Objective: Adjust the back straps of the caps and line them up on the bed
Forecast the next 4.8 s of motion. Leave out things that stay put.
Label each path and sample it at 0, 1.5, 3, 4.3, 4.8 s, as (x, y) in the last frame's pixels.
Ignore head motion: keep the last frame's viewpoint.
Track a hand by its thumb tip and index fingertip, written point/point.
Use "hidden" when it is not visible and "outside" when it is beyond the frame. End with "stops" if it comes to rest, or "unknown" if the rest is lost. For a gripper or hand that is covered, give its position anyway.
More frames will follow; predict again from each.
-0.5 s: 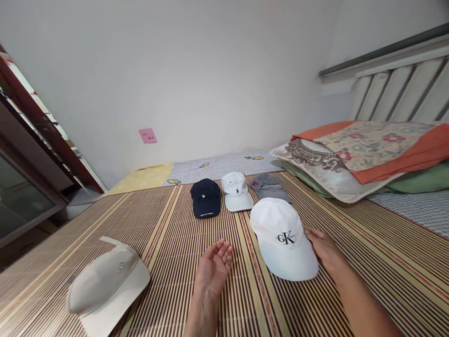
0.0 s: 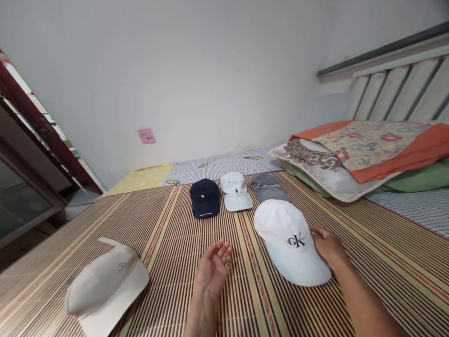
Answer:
left hand: (218, 244)/(220, 242) (222, 244)/(224, 243) (233, 243)/(240, 238) (267, 269)/(257, 235) (264, 268)/(260, 234)
right hand: (311, 232)/(304, 228) (326, 220)/(319, 214) (323, 208)/(315, 205) (240, 250)/(235, 238) (241, 249)/(235, 240)

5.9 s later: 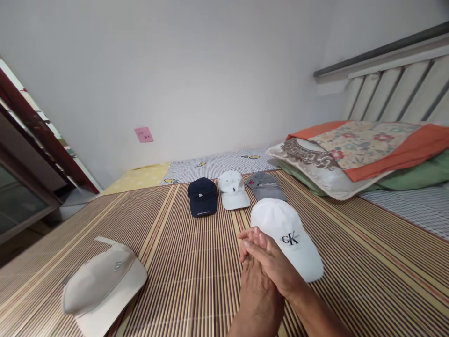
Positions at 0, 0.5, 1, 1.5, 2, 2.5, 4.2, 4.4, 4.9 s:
beige cap: (105, 286) (105, 286) (105, 286) (105, 286) (105, 286) (105, 286) (105, 286) (102, 286) (129, 269)
left hand: (272, 272)/(270, 241) (274, 266)/(272, 236) (240, 299)/(234, 262) outside/(143, 324) outside/(123, 317) (116, 329)/(118, 309) (120, 320)/(120, 300) (121, 318)/(117, 298) (141, 301)/(135, 284)
right hand: (242, 238)/(240, 239) (238, 240)/(239, 242) (244, 289)/(239, 283) (262, 313)/(259, 318) (263, 307)/(260, 315) (262, 305)/(260, 316) (262, 303)/(258, 308) (261, 302)/(257, 306) (260, 299)/(258, 306)

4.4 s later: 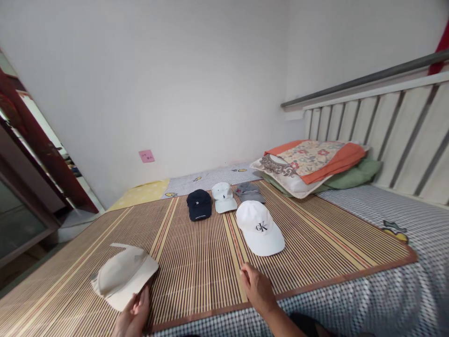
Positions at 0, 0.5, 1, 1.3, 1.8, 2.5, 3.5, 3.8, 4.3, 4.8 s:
beige cap: (125, 275) (147, 258) (186, 224) (199, 210) (209, 220) (198, 216) (207, 213) (209, 215) (208, 221) (208, 221)
left hand: (142, 296)/(135, 286) (159, 278)/(152, 269) (183, 240)/(179, 235) (195, 229)/(192, 225) (201, 235)/(198, 232) (194, 236)/(191, 231) (193, 237)/(186, 241) (193, 232)/(195, 229) (184, 228)/(185, 231) (195, 227)/(203, 226)
right hand: (243, 270)/(241, 275) (243, 270)/(242, 275) (243, 270)/(242, 275) (243, 270)/(243, 276) (235, 262)/(238, 270) (210, 224)/(207, 226) (230, 219)/(217, 214) (223, 219)/(213, 213) (225, 220)/(216, 215) (224, 221)/(214, 217)

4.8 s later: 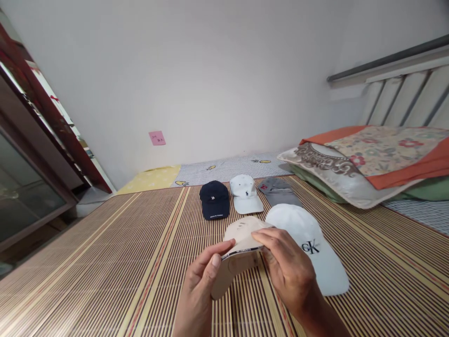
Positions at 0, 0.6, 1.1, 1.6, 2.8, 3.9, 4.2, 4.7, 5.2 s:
beige cap: (242, 245) (242, 245) (246, 242) (249, 244) (228, 237) (230, 228) (233, 232) (251, 251) (246, 255)
right hand: (269, 246)/(252, 237) (264, 250)/(246, 241) (273, 251)/(250, 241) (282, 251)/(264, 238) (270, 235)/(255, 225) (267, 230)/(260, 217) (271, 228)/(263, 220) (270, 232)/(266, 227) (274, 231)/(273, 231)

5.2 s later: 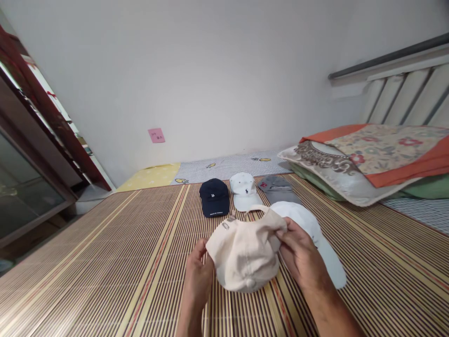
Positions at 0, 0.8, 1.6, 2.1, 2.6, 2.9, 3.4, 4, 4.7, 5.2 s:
beige cap: (246, 251) (243, 263) (247, 266) (244, 268) (240, 269) (238, 264) (241, 266) (244, 268) (248, 271) (253, 270)
left hand: (218, 251)/(218, 247) (227, 271)/(233, 254) (221, 260)/(222, 252) (227, 269)/(227, 261) (215, 257)/(216, 269) (211, 255)/(212, 265) (208, 265)/(214, 262) (219, 261)/(226, 262) (239, 251)/(231, 256) (232, 248)/(229, 255)
right hand: (274, 228)/(273, 228) (268, 273)/(250, 265) (272, 268)/(278, 272) (265, 282)/(260, 276) (257, 258)/(264, 269) (259, 246)/(263, 258) (260, 263)/(256, 257) (252, 261)/(244, 247) (250, 266)/(239, 257) (253, 241)/(247, 236)

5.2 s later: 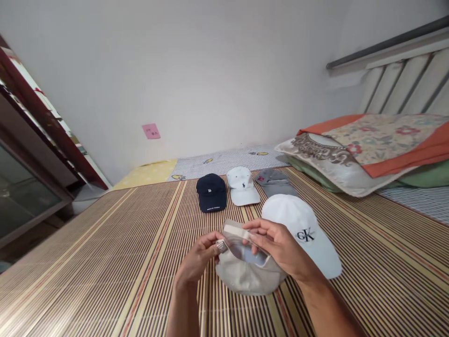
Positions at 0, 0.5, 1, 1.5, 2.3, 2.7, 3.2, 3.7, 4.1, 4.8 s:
left hand: (227, 243)/(224, 249) (225, 247)/(223, 251) (225, 246)/(226, 254) (230, 250)/(231, 255) (232, 253)/(234, 259) (235, 259)/(235, 259) (236, 258)/(236, 261) (237, 256)/(235, 255) (235, 251)/(234, 252) (237, 252)/(225, 250)
right hand: (248, 235)/(242, 230) (244, 245)/(238, 245) (247, 248)/(240, 249) (243, 249)/(240, 255) (247, 258)/(249, 264) (247, 258)/(248, 264) (245, 261)/(244, 265) (241, 254)/(240, 256) (254, 254)/(254, 259) (252, 255)/(250, 256)

